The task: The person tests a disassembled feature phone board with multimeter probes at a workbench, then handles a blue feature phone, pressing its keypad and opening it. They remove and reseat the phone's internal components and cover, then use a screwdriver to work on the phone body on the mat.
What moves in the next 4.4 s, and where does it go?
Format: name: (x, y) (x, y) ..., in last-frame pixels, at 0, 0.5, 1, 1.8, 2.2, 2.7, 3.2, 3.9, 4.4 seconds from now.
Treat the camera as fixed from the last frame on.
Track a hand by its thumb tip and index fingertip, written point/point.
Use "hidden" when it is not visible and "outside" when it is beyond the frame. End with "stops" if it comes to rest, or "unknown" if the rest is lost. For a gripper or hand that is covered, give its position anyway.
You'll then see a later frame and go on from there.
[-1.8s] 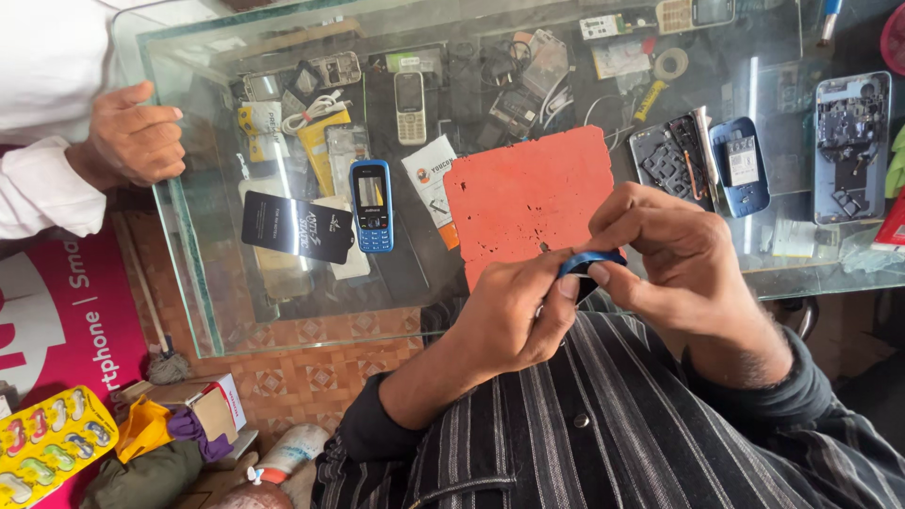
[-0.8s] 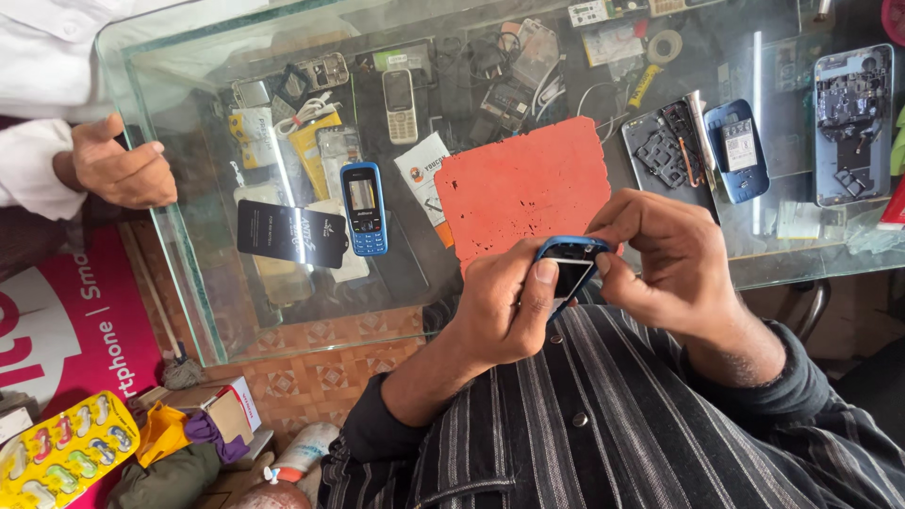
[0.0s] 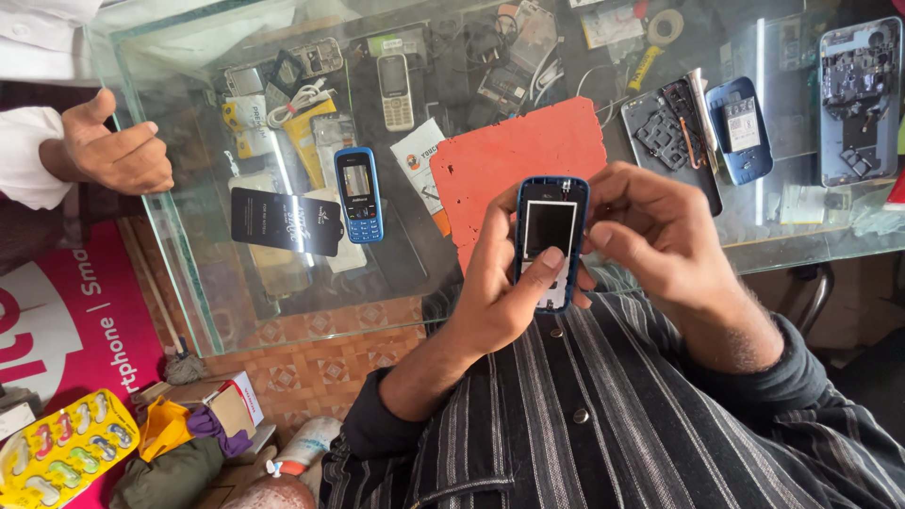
blue feature phone body: (549, 243) (562, 253) (573, 257) (449, 214) (411, 266) (387, 298) (423, 259) (471, 253) (479, 249)
blue phone front cover with keypad: (359, 195) (359, 195) (359, 195) (359, 195) (359, 195) (360, 197) (385, 281) (415, 210) (424, 202)
left hand: (559, 252)/(551, 191) (574, 268)/(564, 201) (542, 247)/(576, 221) (414, 210)/(453, 192) (373, 269)/(416, 245) (341, 324)/(375, 270) (371, 269)/(414, 223) (404, 258)/(484, 221) (407, 262)/(488, 218)
right hand: (597, 225)/(585, 213) (600, 250)/(599, 244) (618, 237)/(604, 222) (653, 203)/(658, 203) (523, 256)/(522, 206) (417, 212)/(378, 119) (488, 288)/(442, 190) (472, 260)/(459, 204) (472, 246)/(472, 208)

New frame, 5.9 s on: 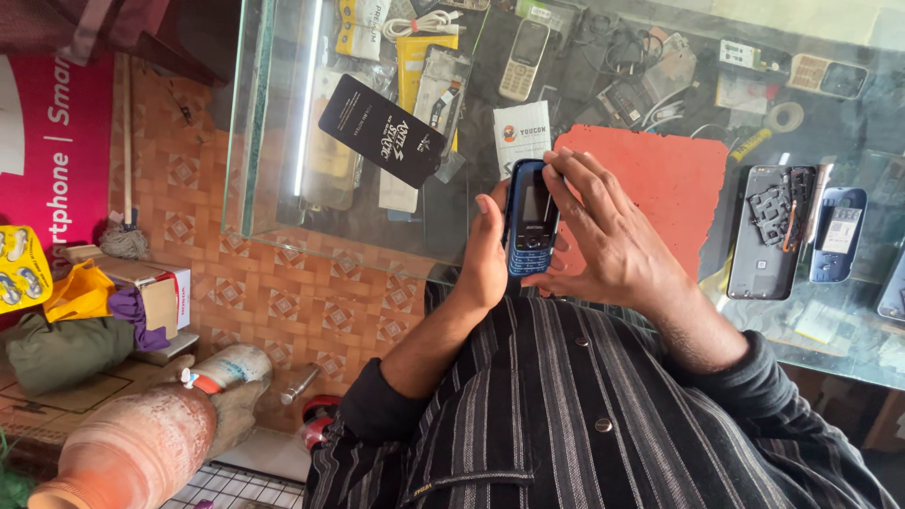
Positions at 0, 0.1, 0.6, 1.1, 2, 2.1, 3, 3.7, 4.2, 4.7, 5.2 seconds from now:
blue feature phone body: (526, 223) (529, 222) (536, 220) (561, 252) (591, 285) (592, 288) (601, 311) (590, 313) (597, 304) (606, 313) (607, 307)
blue phone front cover with keypad: (532, 218) (535, 216) (539, 211) (563, 247) (590, 277) (592, 281) (589, 306) (590, 308) (597, 294) (604, 305) (601, 288)
left hand: (475, 197)/(541, 179) (479, 197)/(543, 178) (507, 201)/(549, 183) (544, 235)/(569, 246) (580, 302)/(585, 256) (573, 298)/(583, 258) (581, 325)/(586, 282) (584, 303)/(592, 296) (622, 339)/(605, 293) (628, 341)/(620, 298) (629, 346)/(622, 305)
right hand: (534, 288)/(550, 166) (536, 285)/(553, 169) (538, 286)/(555, 175) (591, 250)/(587, 213) (596, 271)/(618, 246) (596, 275)/(619, 254) (603, 291)/(620, 260) (600, 309)/(616, 304) (616, 302)/(623, 282) (609, 303)/(630, 289) (623, 306)/(641, 287)

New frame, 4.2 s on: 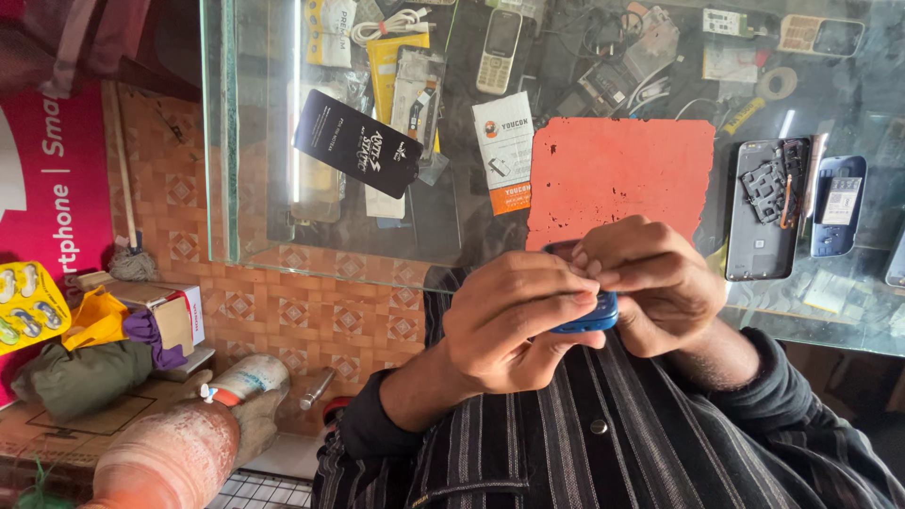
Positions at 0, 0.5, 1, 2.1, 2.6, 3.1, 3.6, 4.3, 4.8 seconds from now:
blue feature phone body: (583, 305) (593, 314) (593, 309) (590, 292) (604, 291) (613, 286) (612, 300) (608, 303) (624, 308)
blue phone front cover with keypad: (581, 297) (590, 307) (584, 291) (586, 278) (604, 285) (613, 274) (609, 290) (608, 299) (622, 299)
left hand: (610, 341)/(587, 297) (616, 343)/(601, 302) (618, 347)/(604, 309) (611, 324)/(599, 281) (571, 292)/(585, 264) (579, 312)/(577, 262) (568, 310)/(571, 284) (588, 311)/(593, 279) (605, 318)/(603, 282)
right hand: (604, 300)/(610, 278) (597, 301)/(618, 285) (610, 305)/(628, 284) (630, 291)/(629, 292) (619, 303)/(628, 272) (669, 285)/(678, 267) (662, 301)/(653, 274) (603, 299)/(616, 280) (636, 313)/(653, 295)

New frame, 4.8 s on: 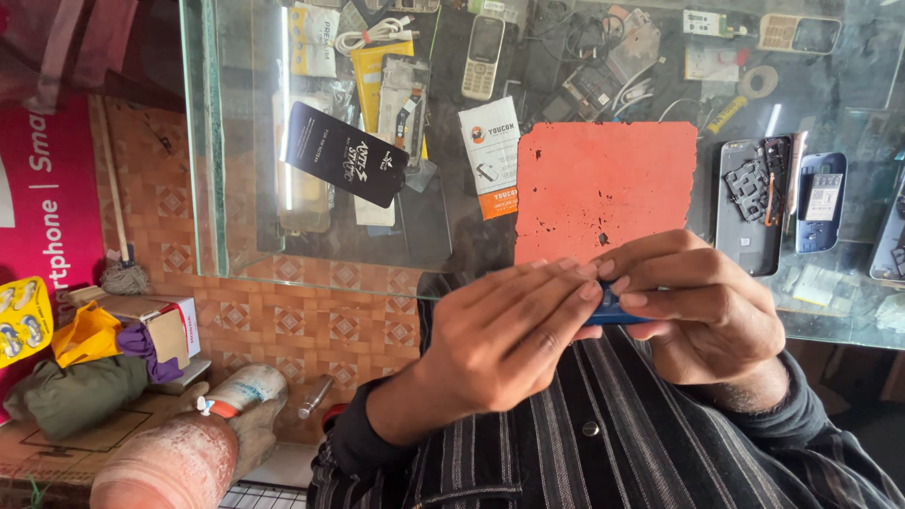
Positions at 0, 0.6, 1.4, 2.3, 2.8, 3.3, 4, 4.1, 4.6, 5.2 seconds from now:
blue feature phone body: (611, 311) (604, 307) (545, 254) (527, 278) (526, 298) (530, 293) (539, 273) (540, 273) (551, 272) (566, 295)
blue phone front cover with keypad: (609, 303) (604, 299) (548, 245) (532, 264) (532, 283) (541, 272) (556, 254) (556, 254) (553, 259) (567, 286)
left hand: (593, 322)/(589, 286) (587, 321)/(583, 278) (543, 271)/(520, 192) (535, 300)/(489, 202) (530, 336)/(486, 232) (524, 327)/(489, 200) (559, 306)/(507, 205) (560, 308)/(508, 204) (549, 303)/(520, 229) (531, 309)/(530, 266)
right hand: (623, 316)/(639, 298) (630, 303)/(637, 272) (623, 260)/(629, 252) (610, 306)/(612, 286) (612, 333)/(630, 317) (615, 325)/(630, 308) (588, 295)/(579, 279) (586, 293)/(580, 279) (588, 288)/(610, 257) (614, 288)/(632, 259)

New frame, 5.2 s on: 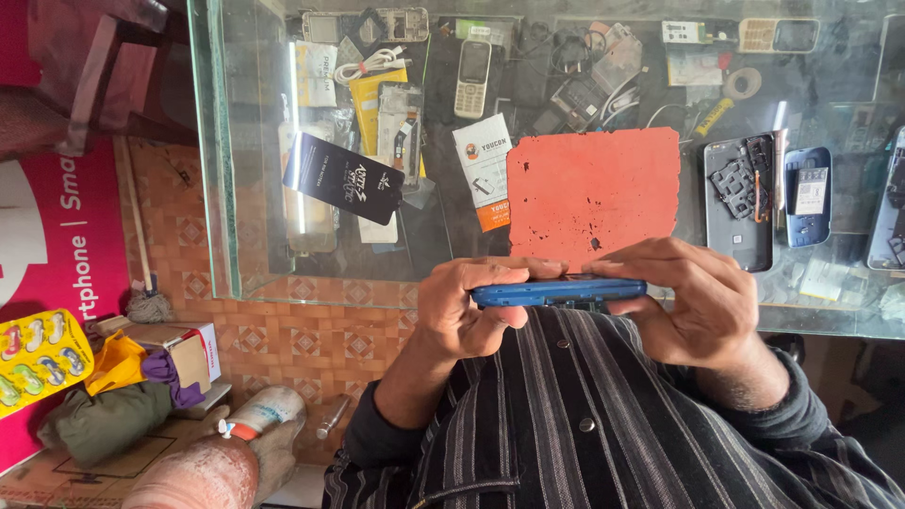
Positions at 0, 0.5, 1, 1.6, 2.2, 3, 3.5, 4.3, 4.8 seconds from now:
blue feature phone body: (557, 297) (582, 308) (568, 316) (557, 311) (591, 315) (570, 298) (565, 305) (575, 309) (566, 308)
blue phone front cover with keypad: (557, 288) (581, 301) (567, 312) (560, 301) (593, 307) (566, 287) (564, 298) (576, 300) (569, 299)
left hand: (524, 312)/(521, 271) (547, 324)/(549, 283) (566, 331)/(565, 293) (525, 318)/(527, 293) (565, 331)/(578, 305) (585, 314)/(576, 298) (534, 312)/(534, 296) (531, 311)/(534, 300) (506, 311)/(519, 294)
right hand: (603, 288)/(617, 259) (594, 299)/(617, 273) (565, 311)/(585, 289) (606, 310)/(618, 275) (593, 312)/(602, 295) (592, 303)/(601, 296) (580, 308)/(597, 277) (605, 304)/(626, 273) (610, 317)/(627, 272)

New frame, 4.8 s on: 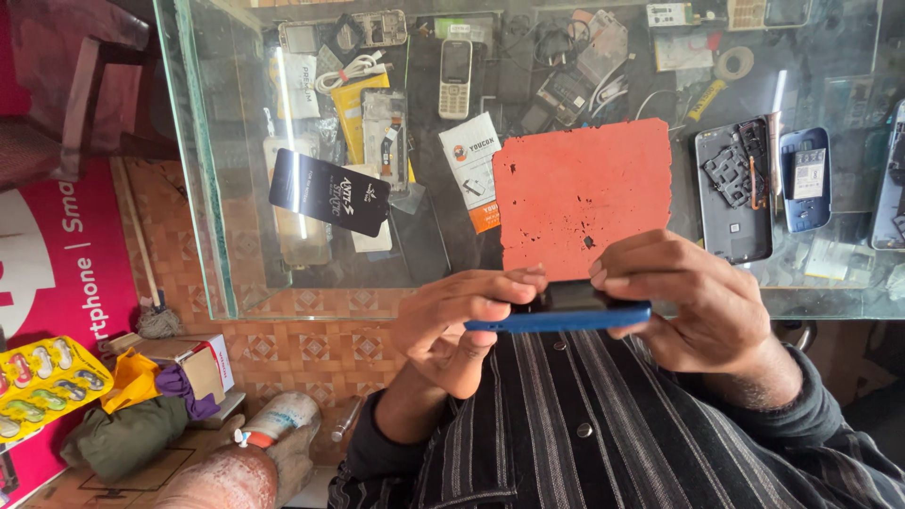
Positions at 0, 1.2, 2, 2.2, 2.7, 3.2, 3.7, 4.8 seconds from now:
blue feature phone body: (559, 315) (569, 317) (552, 318) (559, 309) (568, 307) (585, 325) (558, 218) (553, 214)
blue phone front cover with keypad: (561, 305) (568, 310) (552, 312) (557, 303) (566, 301) (583, 319) (549, 213) (554, 224)
left hand: (498, 322)/(510, 303) (552, 323)/(556, 305) (563, 321)/(548, 300) (569, 320)/(543, 291) (570, 317)/(548, 298) (605, 345)/(576, 319) (575, 231)/(546, 177) (555, 241)/(561, 195)
right hand: (605, 321)/(619, 274) (587, 321)/(605, 291) (572, 309)/(597, 304) (579, 308)/(598, 291) (588, 308)/(597, 292) (605, 311)/(602, 296) (578, 227)/(584, 221) (745, 160)/(754, 164)

